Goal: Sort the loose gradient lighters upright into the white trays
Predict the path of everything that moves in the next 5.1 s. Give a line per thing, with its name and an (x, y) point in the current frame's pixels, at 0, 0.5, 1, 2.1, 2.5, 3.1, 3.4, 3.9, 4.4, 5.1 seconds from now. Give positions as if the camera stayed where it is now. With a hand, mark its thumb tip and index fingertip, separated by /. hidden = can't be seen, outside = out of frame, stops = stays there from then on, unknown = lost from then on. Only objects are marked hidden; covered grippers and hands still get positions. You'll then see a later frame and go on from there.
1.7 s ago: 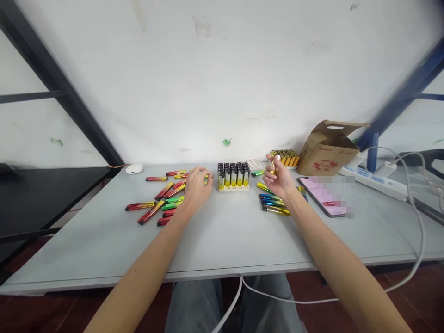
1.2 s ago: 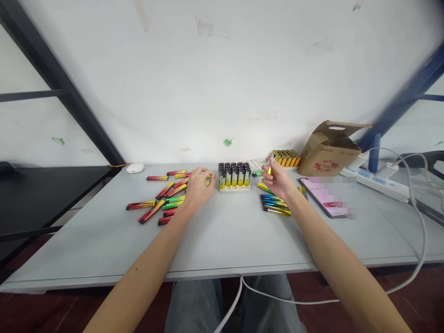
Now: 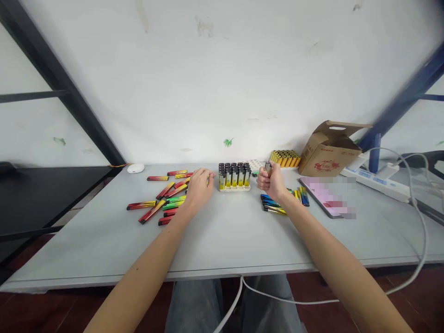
silver-gold gradient lighter: (268, 169) (266, 170) (262, 171) (231, 182) stops
left hand: (211, 175)/(216, 178) (211, 176)/(216, 178) (210, 176)/(215, 178) (221, 182)/(227, 176) (219, 180)/(224, 170) (183, 170)/(193, 166) (180, 169)/(191, 167) (177, 173)/(186, 172) (217, 181)/(219, 167) (215, 186)/(216, 173)
right hand: (269, 158)/(269, 175) (270, 157)/(266, 176) (265, 161)/(257, 169) (237, 182)/(233, 176) (238, 182)/(236, 177) (237, 182)/(234, 178) (237, 183)/(233, 178) (234, 181)/(232, 177) (235, 180)/(231, 176) (237, 185)/(230, 173)

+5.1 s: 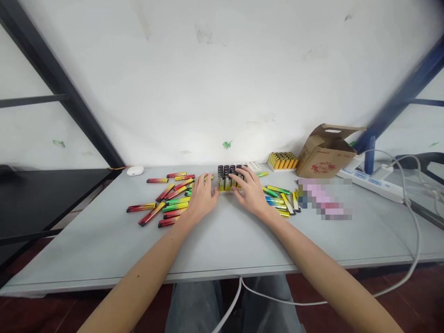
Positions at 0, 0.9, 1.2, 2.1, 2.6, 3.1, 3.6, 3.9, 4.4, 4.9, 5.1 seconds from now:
silver-gold gradient lighter: (287, 203) (287, 197) (285, 196) (261, 177) (264, 177) (266, 180) (271, 167) (269, 164) (265, 173) (264, 177) (264, 178)
left hand: (215, 188)/(215, 175) (210, 182)/(210, 171) (210, 183)/(211, 175) (210, 182)/(211, 178) (212, 184)/(214, 181) (209, 184)/(212, 182) stops
right hand: (236, 186)/(229, 175) (284, 199)/(289, 196) (280, 196)/(288, 199) (262, 181)/(264, 187) (263, 179)/(265, 180) (267, 174)/(270, 179) (273, 166)/(273, 167) (266, 168)/(268, 167) (262, 178)/(260, 177) (264, 165)/(263, 182) (263, 168)/(264, 183)

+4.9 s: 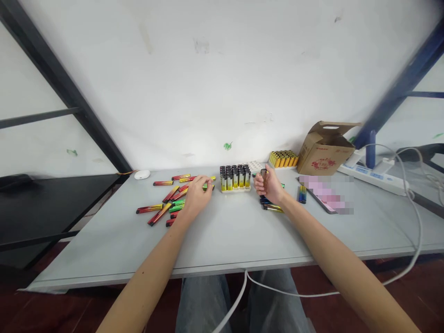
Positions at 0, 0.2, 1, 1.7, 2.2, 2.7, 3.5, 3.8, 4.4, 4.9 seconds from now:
silver-gold gradient lighter: (264, 175) (264, 176) (261, 176) (257, 178) (252, 178) (253, 173) (238, 181) stops
right hand: (264, 163)/(263, 180) (263, 166)/(265, 181) (258, 169)/(261, 180) (263, 165)/(254, 176) (252, 172)/(249, 172) (255, 169)/(249, 167) (241, 184)/(242, 176) (242, 182)/(238, 176) (270, 176)/(266, 173) (272, 207)/(269, 207)

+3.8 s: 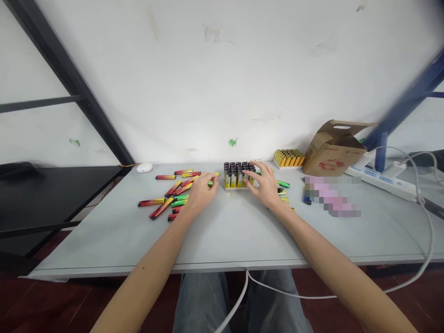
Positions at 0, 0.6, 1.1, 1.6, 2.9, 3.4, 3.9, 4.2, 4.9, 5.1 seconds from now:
silver-gold gradient lighter: (279, 207) (279, 207) (279, 205) (271, 159) (223, 180) (217, 180) (221, 181) (218, 182) stops
left hand: (216, 180)/(219, 181) (215, 180)/(219, 181) (215, 179)/(219, 181) (214, 179)/(218, 181) (226, 183)/(224, 181) (211, 166)/(224, 179) (221, 171)/(225, 179) (215, 169)/(221, 183) (217, 175)/(220, 185) (218, 177)/(221, 185)
right hand: (247, 179)/(243, 174) (277, 175)/(272, 171) (276, 206)/(273, 207) (266, 152)/(268, 158) (269, 155)/(258, 161) (274, 154)/(260, 162) (273, 154)/(258, 164) stops

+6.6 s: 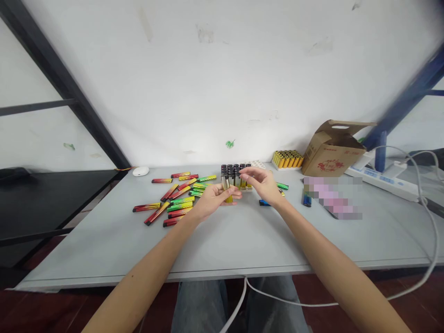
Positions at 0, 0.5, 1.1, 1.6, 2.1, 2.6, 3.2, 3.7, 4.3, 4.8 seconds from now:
silver-gold gradient lighter: (228, 190) (237, 181) (244, 182) stops
silver-gold gradient lighter: hidden hidden hidden hidden hidden (270, 182) (274, 175) (276, 162) (267, 159) (271, 166)
left hand: (235, 188)/(237, 191) (238, 192)/(238, 189) (218, 177)/(221, 182) stops
right hand: (243, 175)/(240, 174) (241, 177)/(242, 172) (247, 181)/(246, 177) (249, 179)/(247, 175) (252, 178)/(250, 175) (271, 165)/(265, 162) (265, 175)/(270, 176) (281, 155)/(284, 163) (264, 161)/(263, 159) (270, 159)/(269, 167)

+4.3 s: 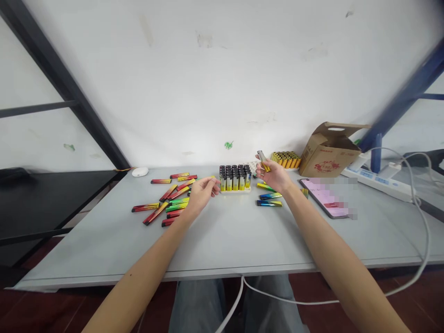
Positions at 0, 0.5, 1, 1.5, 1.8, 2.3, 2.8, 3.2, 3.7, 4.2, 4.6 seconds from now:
silver-gold gradient lighter: (264, 161) (267, 167) (270, 167) (266, 167) (262, 169) (261, 171) (258, 171) (263, 169) (250, 180) (248, 183) (247, 183)
right hand: (261, 162)/(260, 160) (267, 161)/(266, 169) (272, 156)/(273, 172) (265, 157)/(268, 171) (262, 159)/(265, 173) (260, 160)/(263, 174) (260, 166)/(255, 168) (262, 164)/(256, 167) (251, 182)/(251, 179) (249, 184)/(252, 173) (249, 186)/(248, 164)

